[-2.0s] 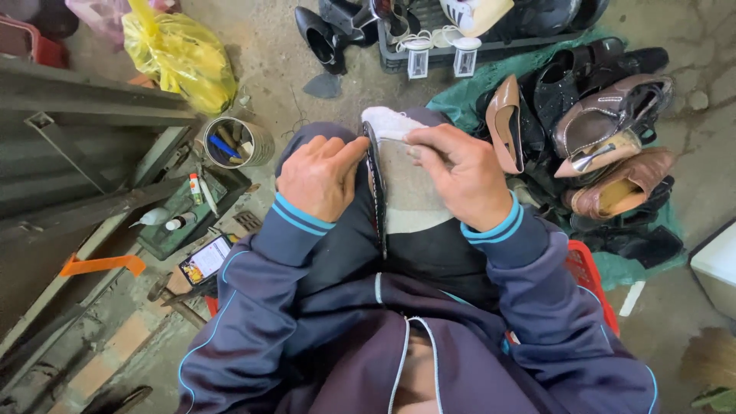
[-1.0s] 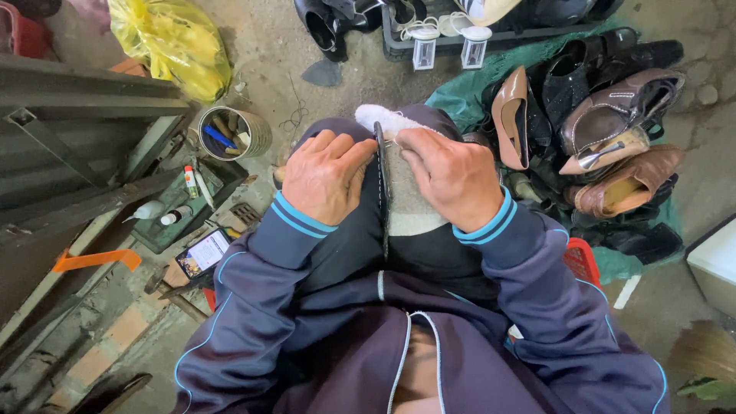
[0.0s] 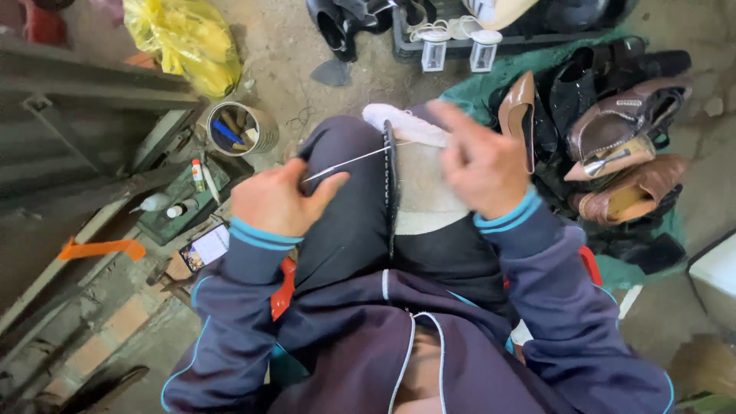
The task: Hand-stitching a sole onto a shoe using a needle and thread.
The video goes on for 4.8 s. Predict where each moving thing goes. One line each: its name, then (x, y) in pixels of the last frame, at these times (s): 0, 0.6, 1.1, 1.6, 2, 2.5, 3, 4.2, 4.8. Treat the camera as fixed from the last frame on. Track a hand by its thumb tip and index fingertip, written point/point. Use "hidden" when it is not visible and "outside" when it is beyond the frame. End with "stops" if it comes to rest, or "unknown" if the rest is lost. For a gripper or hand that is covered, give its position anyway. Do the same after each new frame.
black stitched shoe sole: (392, 190) (393, 186) (395, 194) (429, 226) (421, 238) (411, 237) (414, 235) (419, 236) (430, 240)
stitching awl needle: (311, 178) (353, 163) (390, 191) (406, 164) (403, 187) (390, 180) (400, 190) (405, 206) (425, 195)
white stitching thread: (359, 159) (369, 147) (392, 155) (414, 154) (410, 175) (399, 173) (399, 176) (450, 224) (454, 211)
left hand: (342, 180)/(297, 193) (357, 166)/(356, 160) (392, 186)/(384, 190) (405, 163)/(400, 157) (399, 192)/(386, 189) (395, 188)/(382, 187) (392, 188)/(383, 186) (394, 206)/(387, 202) (415, 206)/(412, 206)
right hand: (460, 140)/(432, 110) (383, 175)/(401, 152) (400, 156)/(418, 172) (435, 163)/(453, 190) (428, 179)/(445, 204) (418, 187)/(434, 211) (420, 192)/(438, 222) (462, 243)/(477, 279) (517, 204)/(489, 228)

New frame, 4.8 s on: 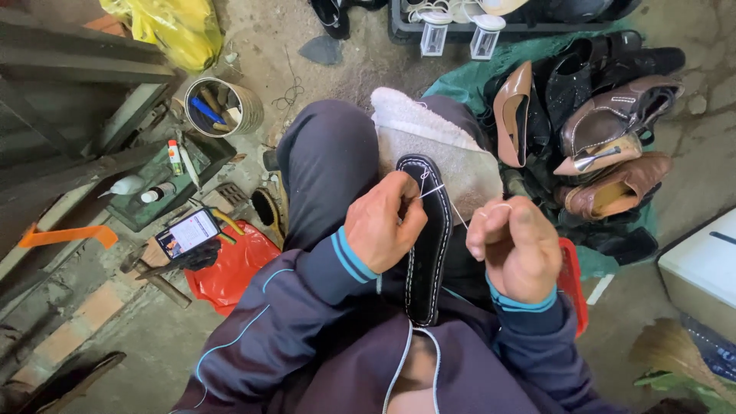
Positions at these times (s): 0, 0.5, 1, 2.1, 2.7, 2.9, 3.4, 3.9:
black stitched shoe sole: (428, 239) (433, 240) (455, 234) (463, 229) (459, 231) (454, 231) (410, 231) (407, 226)
stitching awl needle: (425, 193) (434, 188) (400, 187) (449, 180) (445, 182) (442, 182) (392, 174) (398, 167)
white stitching thread: (457, 213) (459, 239) hidden (439, 177) stops
left hand: (414, 203)/(411, 204) (422, 198)/(418, 199) (389, 205)/(405, 196) (409, 207)/(444, 186) (406, 213)/(440, 187) (402, 215)/(437, 188) (349, 196)/(384, 179) (357, 183)/(399, 170)
right hand: (521, 208)/(491, 231) (487, 235)/(467, 252) (467, 208)/(466, 192) (470, 206)/(466, 185) (468, 211)/(463, 187) (462, 209)/(462, 186) (414, 205)/(414, 181) (413, 206)/(411, 180)

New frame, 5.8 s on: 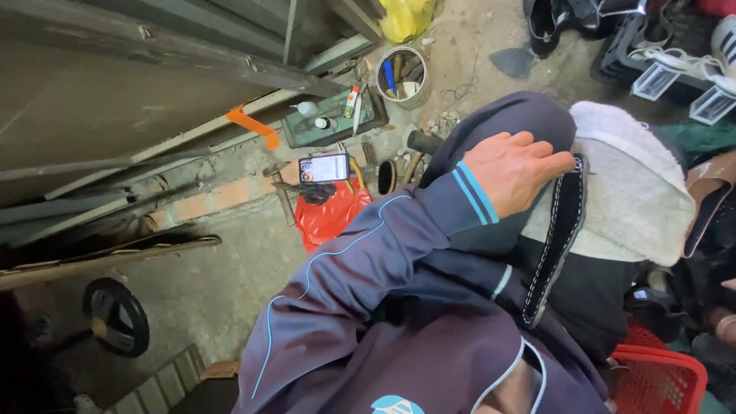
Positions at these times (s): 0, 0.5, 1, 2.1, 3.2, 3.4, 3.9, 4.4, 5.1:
black stitched shoe sole: (557, 238) (563, 238) (566, 237) (548, 258) (551, 256) (542, 265) (554, 262) (558, 262) (544, 261)
stitching awl needle: (584, 171) (589, 174) (591, 173) (575, 195) hidden hidden (481, 172) (526, 208) (536, 246)
white stitching thread: hidden hidden hidden (608, 232) (581, 167) (566, 172) (533, 183) (561, 190) (565, 197)
left hand: (553, 171)/(572, 161) (545, 174)/(570, 168) (543, 173)/(568, 168) (551, 195)/(557, 194) (561, 187)/(565, 186) (565, 201)/(534, 193) (504, 194)/(456, 181) (539, 201)/(533, 190) (552, 217)/(524, 230)

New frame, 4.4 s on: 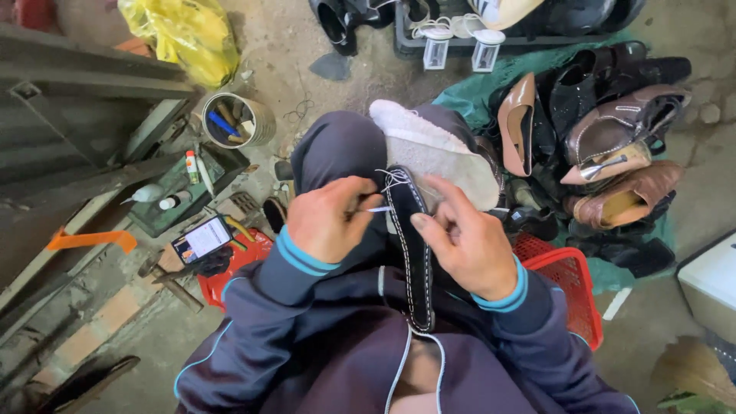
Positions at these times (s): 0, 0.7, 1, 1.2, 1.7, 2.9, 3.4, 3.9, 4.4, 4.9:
black stitched shoe sole: (414, 246) (409, 246) (408, 245) (413, 246) (416, 245) (422, 245) (425, 243) (438, 242) (448, 239) (447, 240)
stitching awl needle: (371, 209) (390, 243) (395, 223) (398, 209) (403, 207) (414, 210) (421, 207) (405, 191) (436, 194) (436, 194)
white stitching thread: (388, 184) (387, 194) (388, 176) (397, 191) (403, 183) (442, 204) (453, 221) (445, 197) stops
left hand: (379, 199)/(370, 191) (390, 212)/(375, 234) (385, 176)/(372, 186) (380, 190)/(386, 189) (388, 193)/(389, 191) (394, 201)/(412, 193) (399, 199)/(412, 200) (383, 213)/(394, 194) (400, 220)/(428, 201) (401, 222)/(429, 201)
right hand: (417, 221)/(424, 182) (410, 209)/(404, 188) (412, 209)/(424, 220) (420, 209)/(433, 232) (422, 208)/(437, 234) (505, 217)/(491, 246) (484, 214)/(469, 232) (446, 216)/(446, 205) stops

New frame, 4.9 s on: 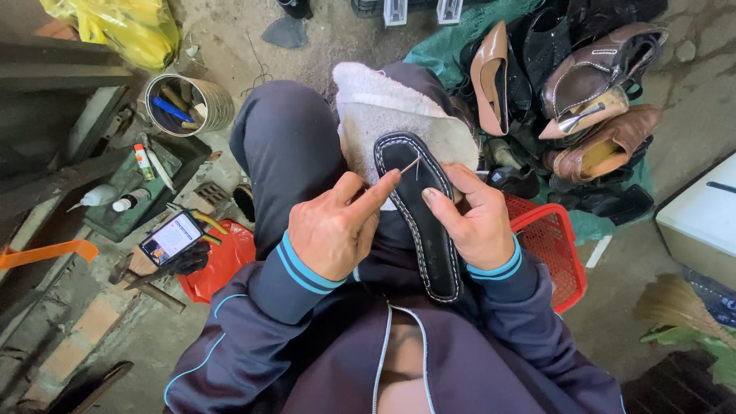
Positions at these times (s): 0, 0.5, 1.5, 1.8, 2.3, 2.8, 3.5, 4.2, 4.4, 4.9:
black stitched shoe sole: (423, 216) (386, 216) (373, 222) (373, 224) (371, 219) (372, 235) (372, 200) (363, 202) (361, 214) (371, 228)
stitching awl needle: (406, 168) (364, 167) (355, 156) (358, 156) (357, 152) (332, 170) (348, 171) (332, 175) stops
white stitching thread: (417, 171) (417, 171) (417, 171) (377, 173) (372, 156) (381, 157) (392, 159) (350, 159) (353, 165) (341, 158)
left hand: (370, 202)/(399, 176) (323, 190)/(362, 168) (332, 169)/(341, 163) (340, 169)/(349, 162) (336, 166)/(346, 156) (356, 177)/(304, 194) (337, 175)/(347, 155) (340, 175)/(316, 199) (353, 199)/(331, 226) (314, 167)/(304, 180)
right hand: (425, 190)/(424, 176) (386, 192)/(384, 166) (413, 148)/(415, 130) (393, 185)/(388, 183) (390, 169)/(370, 145) (385, 179)/(349, 149) (428, 183)/(413, 155) (355, 163)/(360, 133) (361, 163)/(356, 143) (386, 178)/(390, 179)

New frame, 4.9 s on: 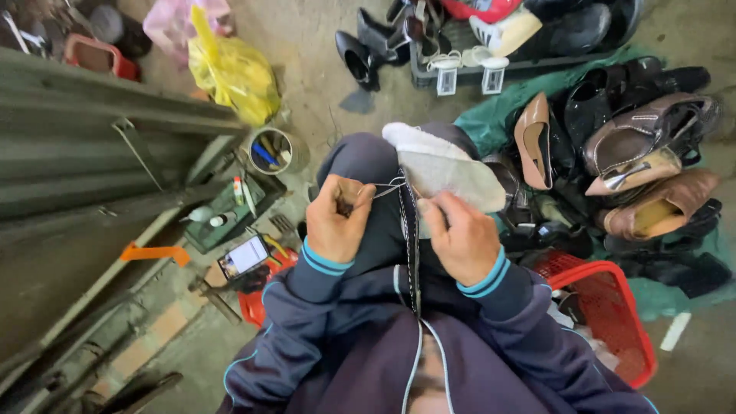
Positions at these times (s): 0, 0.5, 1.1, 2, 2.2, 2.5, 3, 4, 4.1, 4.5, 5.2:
black stitched shoe sole: (411, 241) (412, 232) (411, 235) (411, 229) (414, 230) (418, 227) (421, 229) (454, 215) (454, 216) (454, 216) (414, 218)
stitching awl needle: (379, 194) (393, 205) (403, 199) (406, 199) (413, 199) (418, 196) (418, 193) (449, 179) (448, 177) (450, 176) (402, 181)
white stitching thread: (391, 184) (435, 195) (431, 185) (428, 202) (445, 199) hidden hidden (458, 174) stops
left hand: (369, 188)/(361, 197) (374, 191)/(388, 186) (393, 189)/(393, 187) (394, 192)/(396, 189) (401, 195)/(403, 191) (404, 193)/(409, 189) (410, 192)/(412, 186) (415, 207)/(439, 188) (416, 205)/(439, 185) (417, 203)/(441, 184) (369, 201)/(399, 184)
right hand: (427, 204)/(431, 208) (483, 218)/(487, 237) (512, 196)/(516, 190) (472, 210)/(469, 233) (446, 212)/(443, 190) (431, 220)/(440, 200) (425, 209)/(430, 200) (470, 194)/(465, 184) (469, 193)/(464, 183) (468, 194)/(464, 186) (418, 204)/(413, 184)

